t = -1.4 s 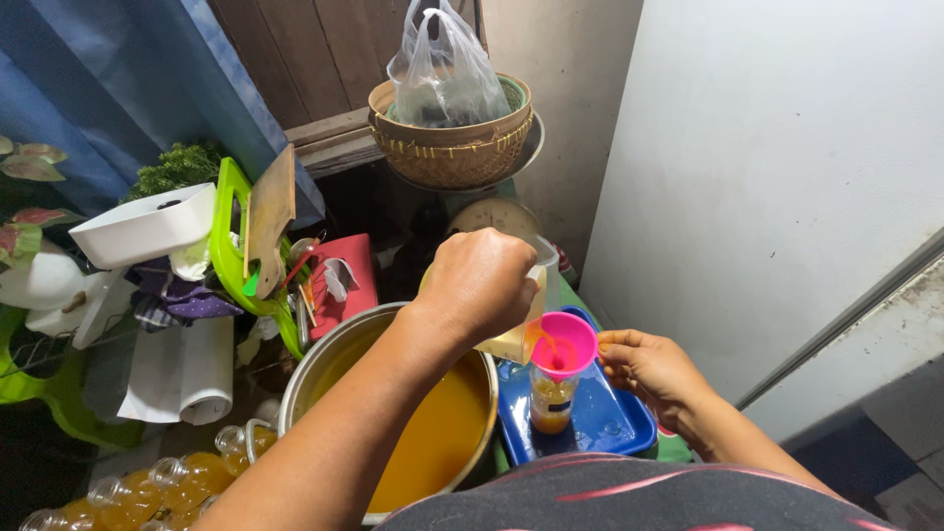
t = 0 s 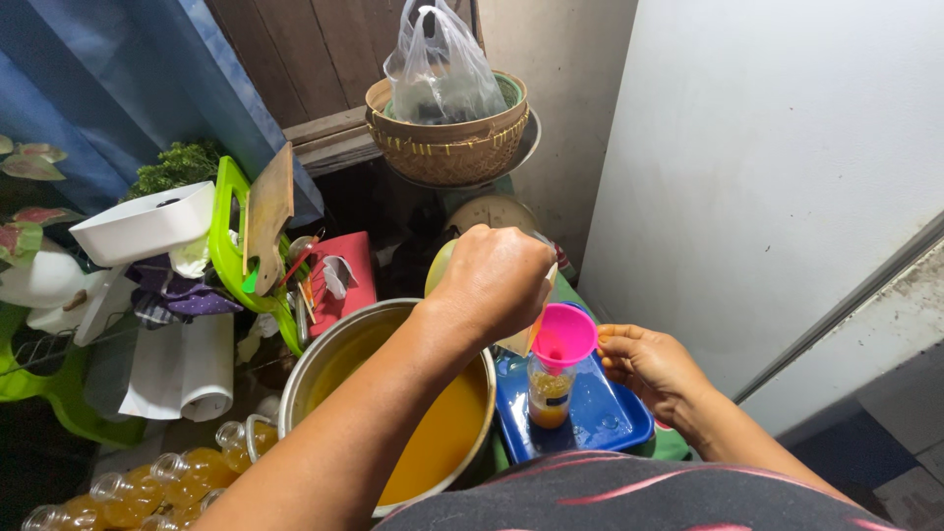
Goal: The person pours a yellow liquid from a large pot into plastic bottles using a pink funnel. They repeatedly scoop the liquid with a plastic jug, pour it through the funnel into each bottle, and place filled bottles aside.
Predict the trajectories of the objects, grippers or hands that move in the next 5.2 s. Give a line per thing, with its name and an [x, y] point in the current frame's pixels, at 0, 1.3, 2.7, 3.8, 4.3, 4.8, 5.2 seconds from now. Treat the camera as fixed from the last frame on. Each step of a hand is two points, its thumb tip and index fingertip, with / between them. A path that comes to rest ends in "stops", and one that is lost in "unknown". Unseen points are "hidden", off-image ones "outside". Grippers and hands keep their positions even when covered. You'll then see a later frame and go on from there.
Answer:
translucent plastic measuring jug: [504, 295] [335, 387] [356, 418] [397, 361] [422, 359] [435, 349] [455, 336]
left hand: [543, 272]/[541, 273] [332, 397]/[333, 397] [371, 447]/[383, 436] [361, 337]/[364, 353] [383, 328]/[383, 347] [415, 304]/[406, 320] [448, 288]/[433, 296]
right hand: [604, 341]/[594, 335] [429, 434]/[442, 429] [435, 425]/[448, 421] [593, 327]/[596, 318] [599, 343]/[595, 348] [604, 337]/[599, 332] [605, 336]/[601, 331]

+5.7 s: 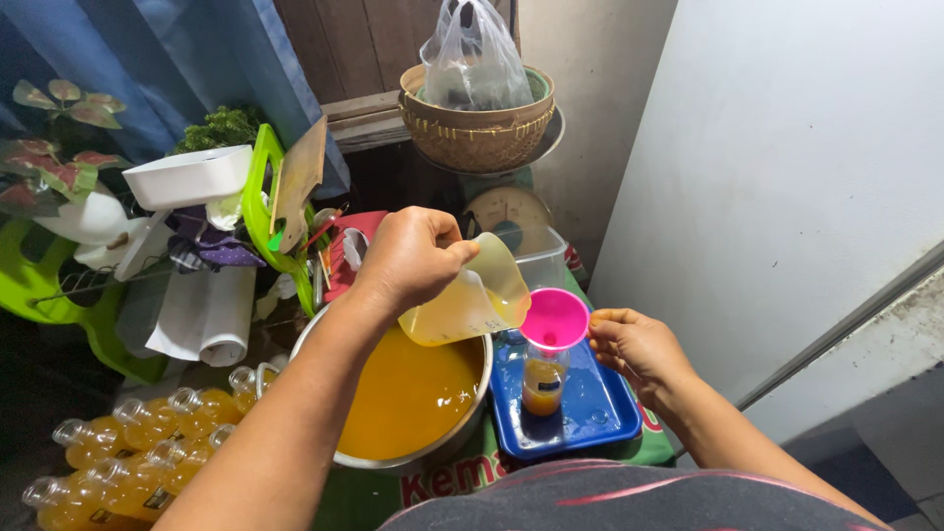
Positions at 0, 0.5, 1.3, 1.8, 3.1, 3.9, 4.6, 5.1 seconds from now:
translucent plastic measuring jug: [466, 294] [474, 292] [478, 294] [481, 295] stops
left hand: [476, 247]/[457, 254] [489, 250]/[466, 254] [495, 252]/[474, 254] [499, 252]/[477, 254] [505, 253]/[482, 257] stops

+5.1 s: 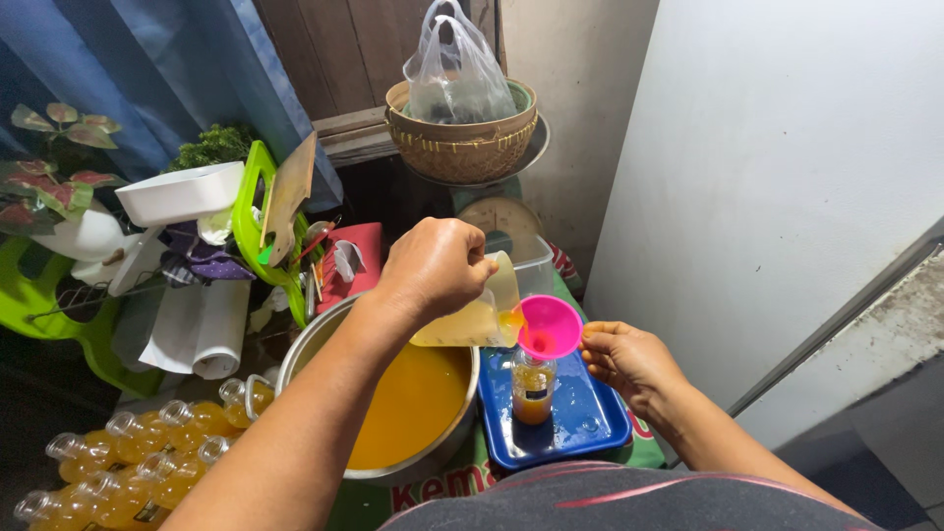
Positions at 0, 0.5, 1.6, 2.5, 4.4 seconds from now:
translucent plastic measuring jug: [475, 307] [476, 307] [476, 309] [480, 312] [502, 309]
left hand: [493, 265]/[472, 268] [492, 266]/[475, 268] [492, 269]/[474, 272] [499, 276]/[481, 279] [528, 294]/[517, 292]

